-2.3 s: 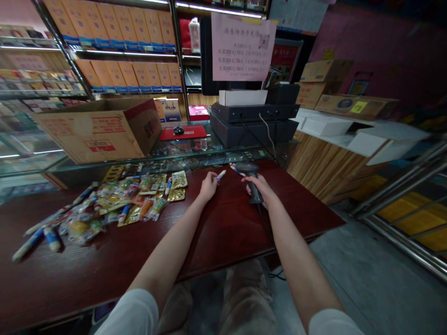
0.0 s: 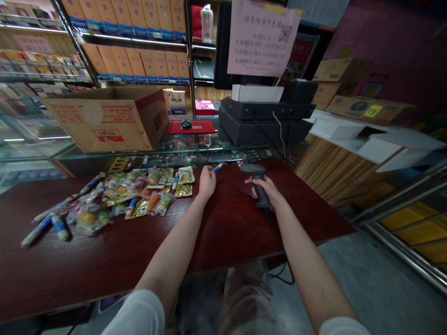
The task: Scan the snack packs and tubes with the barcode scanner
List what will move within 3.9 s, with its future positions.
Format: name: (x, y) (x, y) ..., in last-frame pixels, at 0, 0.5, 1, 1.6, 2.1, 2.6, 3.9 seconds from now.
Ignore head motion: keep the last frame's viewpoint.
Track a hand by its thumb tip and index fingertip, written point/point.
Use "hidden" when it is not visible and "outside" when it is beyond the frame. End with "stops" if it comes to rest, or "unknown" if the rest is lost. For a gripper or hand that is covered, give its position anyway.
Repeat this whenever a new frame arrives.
black barcode scanner: (258, 181) (257, 175) (257, 177) (257, 181) (245, 188) (233, 186) (257, 179)
blue and white sausage tube: (241, 169) (241, 169) (241, 169) (232, 188) (225, 191) (191, 181) hidden
left hand: (213, 170)/(214, 170) (178, 179)/(177, 177) (226, 187)/(224, 176) (229, 187)/(233, 183) (217, 190)/(220, 190) (190, 182)/(192, 181) (193, 181)/(194, 174)
right hand: (252, 180)/(251, 177) (250, 167)/(250, 167) unknown

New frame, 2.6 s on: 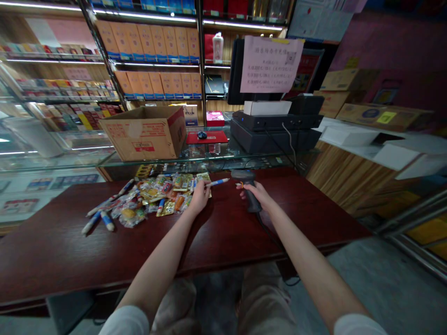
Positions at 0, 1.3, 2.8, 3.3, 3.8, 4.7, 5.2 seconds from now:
black barcode scanner: (249, 189) (271, 183) (215, 196) (199, 193) (165, 187) (182, 194) (184, 194)
blue and white sausage tube: (240, 186) (240, 186) (185, 188) (163, 192) (163, 192) (201, 180) (207, 182)
left hand: (210, 185)/(211, 184) (213, 184)/(213, 179) (189, 188)/(188, 186) (195, 191)/(196, 187) (162, 176)/(179, 182) (180, 182)/(191, 192) (183, 184)/(191, 196)
right hand: (243, 186)/(242, 184) (265, 177)/(265, 177) (205, 195)/(210, 196) (192, 200)/(198, 188) (194, 182)/(193, 175) (209, 181)/(216, 179) (210, 181)/(214, 181)

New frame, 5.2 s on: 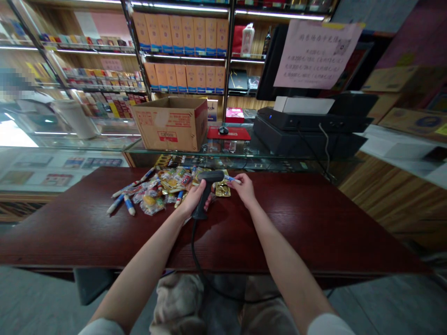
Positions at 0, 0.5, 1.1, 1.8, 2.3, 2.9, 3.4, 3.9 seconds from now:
black barcode scanner: (205, 189) (188, 184) (189, 186) (205, 190) (206, 190) (193, 185) (197, 185) (200, 188)
gold foil snack pack: (222, 176) (222, 176) (222, 176) (236, 176) (237, 178) (270, 184) (285, 188) (285, 188)
gold foil snack pack: (223, 191) (223, 191) (223, 191) (223, 191) (223, 191) (223, 191) (224, 192) (243, 181)
blue and white sausage tube: (234, 180) (279, 186) (280, 189) (280, 189) (280, 189) hidden hidden hidden
left hand: (207, 178)/(212, 192) (189, 171)/(196, 182) (192, 172)/(198, 186) (207, 177)/(213, 192) (207, 178)/(213, 191) (189, 170)/(199, 181) (195, 171)/(205, 183) (201, 174)/(209, 187)
right hand: (231, 179)/(235, 179) (282, 191)/(281, 190) (222, 184)/(230, 181) (239, 182)/(245, 183) (242, 182)/(245, 179) (270, 190)/(272, 185) (229, 193)/(234, 188) (247, 188)/(251, 184)

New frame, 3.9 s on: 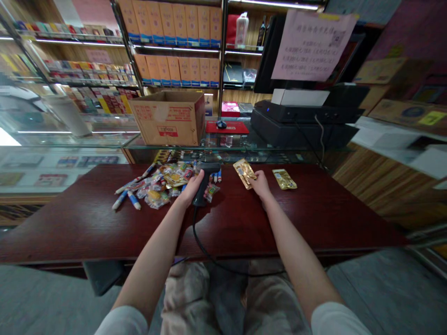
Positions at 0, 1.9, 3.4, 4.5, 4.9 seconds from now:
black barcode scanner: (204, 181) hidden (209, 186) (191, 180) (197, 184)
gold foil snack pack: (244, 173) (267, 179) stops
small green snack in clear wrapper: (212, 192) (216, 184) (246, 172) (272, 177) (272, 177)
right hand: (248, 180)/(252, 176) (210, 192)/(217, 180) (246, 170)/(249, 170) (230, 175)/(230, 178) (229, 176)/(234, 178)

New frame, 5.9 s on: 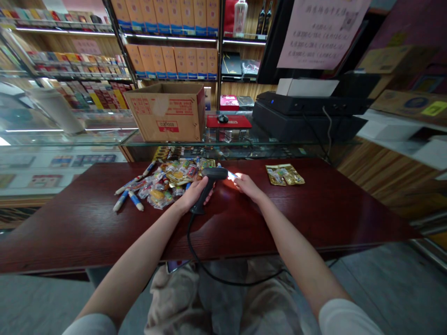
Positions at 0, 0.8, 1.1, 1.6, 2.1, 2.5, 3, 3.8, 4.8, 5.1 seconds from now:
black barcode scanner: (208, 186) (188, 178) (188, 178) (189, 180) (200, 182) (207, 186) (208, 186) (185, 176) (203, 184) (203, 184)
blue and white sausage tube: (221, 171) (221, 171) (221, 171) (223, 171) (238, 174) (236, 175) (236, 176) (263, 177) stops
blue and white sausage tube: (234, 177) (266, 171) (256, 169) (237, 165) stops
blue and white sausage tube: hidden (214, 175) (214, 175) (214, 175) hidden hidden hidden hidden (233, 173) (235, 173)
left hand: (209, 174)/(213, 187) (188, 164)/(195, 176) (187, 163)/(195, 175) (190, 164)/(195, 178) (201, 170)/(206, 182) (208, 175)/(212, 188) (209, 175)/(214, 187) (184, 162)/(192, 176) (205, 173)/(210, 185) (205, 173)/(212, 184)
right hand: (229, 178)/(234, 183) (265, 178)/(263, 174) (265, 175)/(267, 170) (228, 176)/(229, 175) (248, 175)/(246, 177) (244, 175)/(241, 174) (243, 175)/(240, 174) (228, 177)/(224, 171) (237, 176)/(244, 173) (242, 170)/(245, 171)

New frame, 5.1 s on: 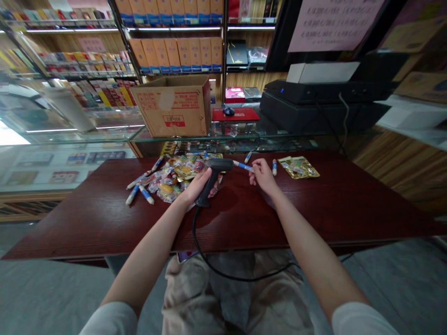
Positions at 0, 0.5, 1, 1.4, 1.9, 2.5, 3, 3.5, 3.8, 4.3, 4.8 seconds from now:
black barcode scanner: (212, 178) (215, 181) (200, 172) (187, 170) (188, 171) (198, 174) (211, 179) (197, 172) (188, 170) (190, 171) (206, 178)
blue and white sausage tube: (244, 167) (243, 172) (261, 165) (267, 169) (277, 170) stops
gold foil snack pack: (216, 164) (216, 164) (216, 164) (216, 164) (218, 161) (240, 164) (234, 168) (262, 161) (272, 168) (268, 170) (268, 170)
small green snack in clear wrapper: hidden hidden hidden hidden hidden (220, 164) (220, 164) (220, 164) (220, 164) (223, 165) (242, 167)
left hand: (214, 167)/(220, 178) (219, 171)/(222, 183) (202, 160)/(205, 175) (189, 156)/(192, 171) (190, 155)/(195, 169) (202, 159)/(205, 174) (215, 169)/(217, 183) (198, 158)/(203, 173) (187, 155)/(193, 169) (189, 154)/(195, 169) (208, 161)/(215, 174)
right hand: (251, 163)/(253, 165) (245, 165)/(248, 168) (268, 165)/(265, 165) (263, 171)/(263, 169) (216, 168)/(224, 167) (237, 169)/(246, 164) (235, 177)/(238, 167) (261, 169)/(262, 157) (267, 168)/(270, 160) (225, 169)/(229, 162) (242, 169)/(248, 162)

